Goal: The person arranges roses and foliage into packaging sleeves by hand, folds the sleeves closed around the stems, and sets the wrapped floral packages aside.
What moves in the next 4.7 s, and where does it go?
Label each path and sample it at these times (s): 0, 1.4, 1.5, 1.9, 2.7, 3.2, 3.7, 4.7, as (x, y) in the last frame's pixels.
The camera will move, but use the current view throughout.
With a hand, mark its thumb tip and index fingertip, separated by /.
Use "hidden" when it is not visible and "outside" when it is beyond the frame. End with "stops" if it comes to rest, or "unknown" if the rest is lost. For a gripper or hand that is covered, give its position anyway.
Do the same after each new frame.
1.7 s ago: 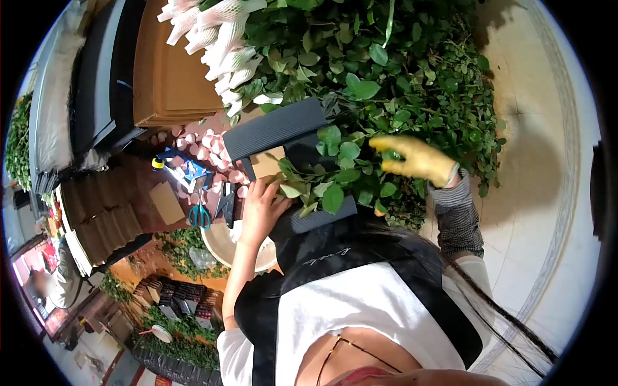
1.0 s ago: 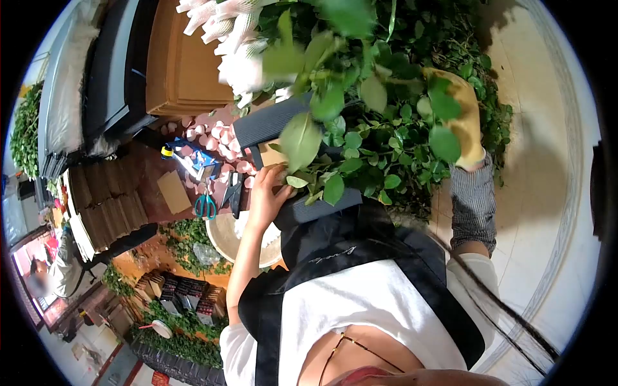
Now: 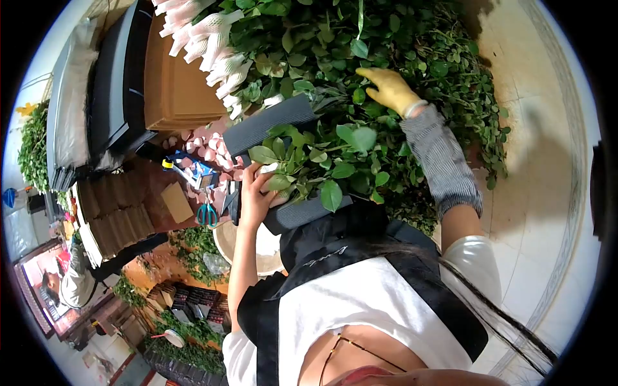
pink rose with leafy stem: hidden hidden hidden (365, 33) (325, 14) (325, 144) (323, 134) (327, 128)
pink rose with leafy stem: (319, 159) hidden hidden hidden hidden hidden hidden (276, 179)
white mesh bud sleeve: hidden hidden hidden (293, 1) (260, 13) (259, 159) (257, 154) (256, 154)
left hand: (274, 192)/(272, 172) (280, 186)/(268, 166) (282, 185)/(268, 163) (284, 183)/(267, 161) (283, 183)/(269, 164) (284, 186)/(269, 166) (276, 188)/(262, 167) (252, 204)/(252, 208)
right hand: (369, 88)/(360, 70) (373, 88)/(369, 73) (372, 91)/(370, 81) (421, 71)/(426, 53) (436, 45)/(417, 10) (382, 131)/(364, 123) (371, 126)/(363, 104) (302, 183)/(304, 179)

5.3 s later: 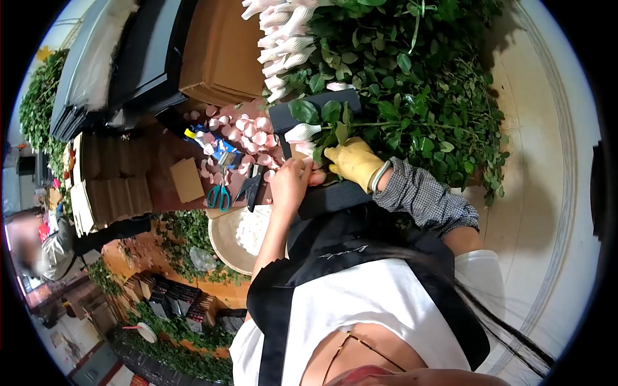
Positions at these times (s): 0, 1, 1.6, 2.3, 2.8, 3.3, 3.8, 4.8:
pink rose with leafy stem: (367, 124) (367, 124) (367, 124) (361, 121) (362, 120) (363, 119) (365, 120) (353, 121)
white mesh bud sleeve: (302, 133) (302, 133) (302, 133) (305, 133) (308, 131) (253, 169) hidden hidden
left hand: (309, 165)/(300, 169) (283, 162)/(275, 164) (219, 163)/(225, 163) (235, 146)/(240, 157) (295, 136)/(290, 135) (234, 156)/(234, 155) (300, 140)/(293, 151) (216, 215)/(211, 218)
right hand: (331, 163)/(332, 159) (323, 159)/(322, 149) (333, 150)/(331, 145) (330, 136)/(332, 135) (325, 138)/(328, 139) (327, 133)/(328, 134) (330, 137)/(333, 131) (328, 137)/(333, 131)

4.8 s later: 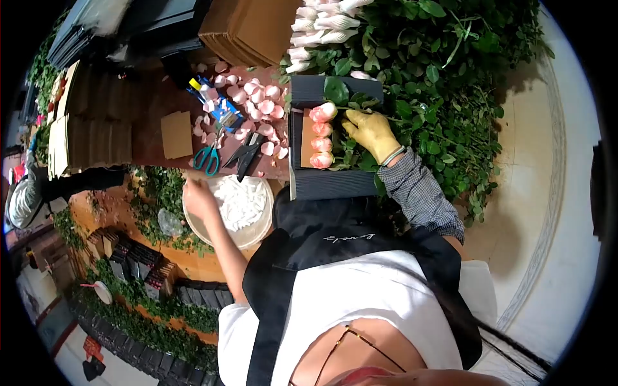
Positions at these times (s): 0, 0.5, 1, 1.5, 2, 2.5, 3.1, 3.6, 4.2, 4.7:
left hand: (202, 178)/(195, 181) (201, 195)/(201, 193) (279, 159)/(270, 147) (326, 157)/(319, 140) (334, 153)/(331, 144) (293, 147)/(285, 135) (317, 160)/(314, 151) (327, 148)/(324, 138) (321, 148)/(320, 138) (283, 137)/(280, 140)
right hand: (344, 122)/(349, 117) (336, 153)/(336, 143) (334, 151)/(341, 149) (338, 154)/(339, 140) (345, 156)/(339, 146) (345, 156)/(340, 141) stops

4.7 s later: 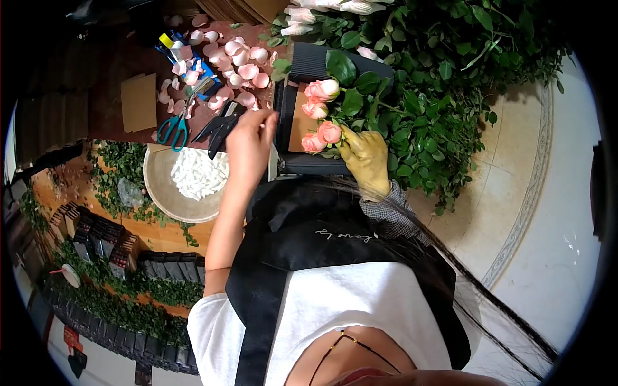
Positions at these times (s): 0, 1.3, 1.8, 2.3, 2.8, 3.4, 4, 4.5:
pink rose with leafy stem: (330, 132) (311, 134) stops
left hand: (274, 116)/(270, 119) (291, 105)/(302, 83) (294, 109)/(294, 89) (318, 143)/(317, 129) (320, 144)/(318, 131) (300, 142)/(299, 133) (293, 117)/(291, 111) (322, 113)/(302, 85)
right hand: (339, 142)/(339, 124) (320, 152)/(330, 137) (321, 151)/(329, 136) (323, 147)/(330, 135) (336, 125)/(337, 115) (330, 123)/(335, 108) (325, 122)/(330, 100) (330, 122)/(334, 105)

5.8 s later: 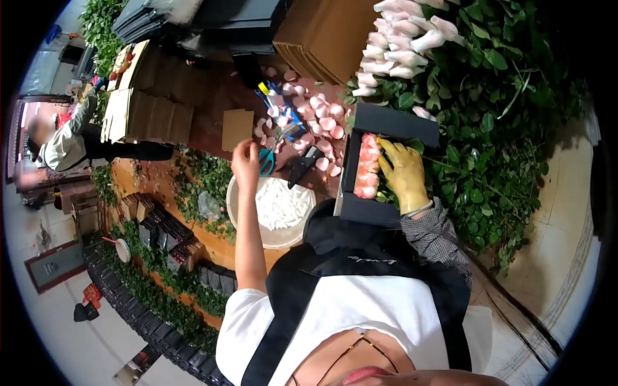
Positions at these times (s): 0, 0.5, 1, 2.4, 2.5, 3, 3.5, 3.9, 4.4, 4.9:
black stapler: (303, 164) (303, 164) (303, 164) (303, 164) (303, 164) (303, 164) (303, 164) (303, 164) (305, 170) (341, 180)
small brown cardboard piece: (238, 128) (216, 124) (381, 170) (380, 151) (382, 149) hidden hidden hidden hidden hidden
pink rose with leafy stem: (386, 145) (405, 152) hidden hidden hidden hidden hidden hidden hidden hidden
left hand: (256, 144)/(253, 141) (232, 124)/(213, 124) (372, 173)/(365, 149) (377, 171)/(382, 148) (374, 184)/(387, 156) (367, 188)/(381, 158) (372, 182)/(368, 164) (343, 184)/(337, 169) (308, 184)/(305, 170) (330, 193)/(326, 175)
right hand: (381, 157)/(381, 139) (439, 180)/(448, 162) (391, 169)/(395, 167) (392, 174)/(397, 166) (391, 167)/(396, 159) (401, 152)/(400, 141) (412, 179)/(414, 158) (375, 178)/(365, 159) (375, 175)/(365, 159) (376, 172)/(365, 156)

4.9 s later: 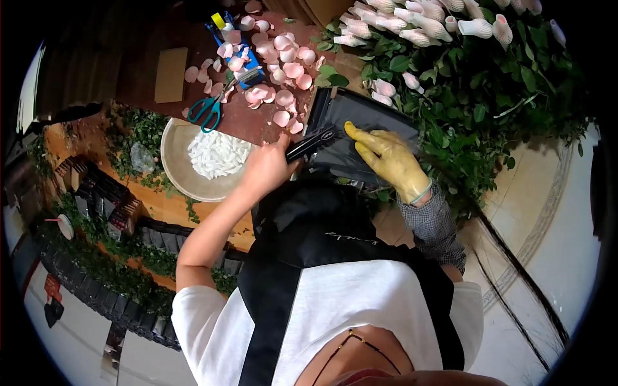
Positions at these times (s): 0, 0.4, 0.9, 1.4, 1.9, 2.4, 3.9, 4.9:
black corrugated packaging sleeve: (362, 135) (350, 136) (350, 135) (351, 135) (353, 134) (359, 134) (369, 138) (320, 137)
black stapler: (309, 145) (277, 175) (290, 173) (289, 164) (281, 124) (308, 107) (400, 177) (275, 112)
left hand: (294, 161)/(290, 137) (264, 191)/(264, 161) (273, 172)/(286, 152) (269, 164)/(279, 148) (283, 141)/(288, 135) (314, 103)/(307, 120) (372, 154)/(380, 148) (266, 131)/(255, 106)
right hand: (360, 146)/(350, 126) (357, 147)/(347, 128) (358, 146)/(349, 127) (359, 142)/(348, 126) (362, 139)/(350, 124) (361, 136)/(350, 123) (394, 188)/(384, 192) (227, 45)/(232, 46)

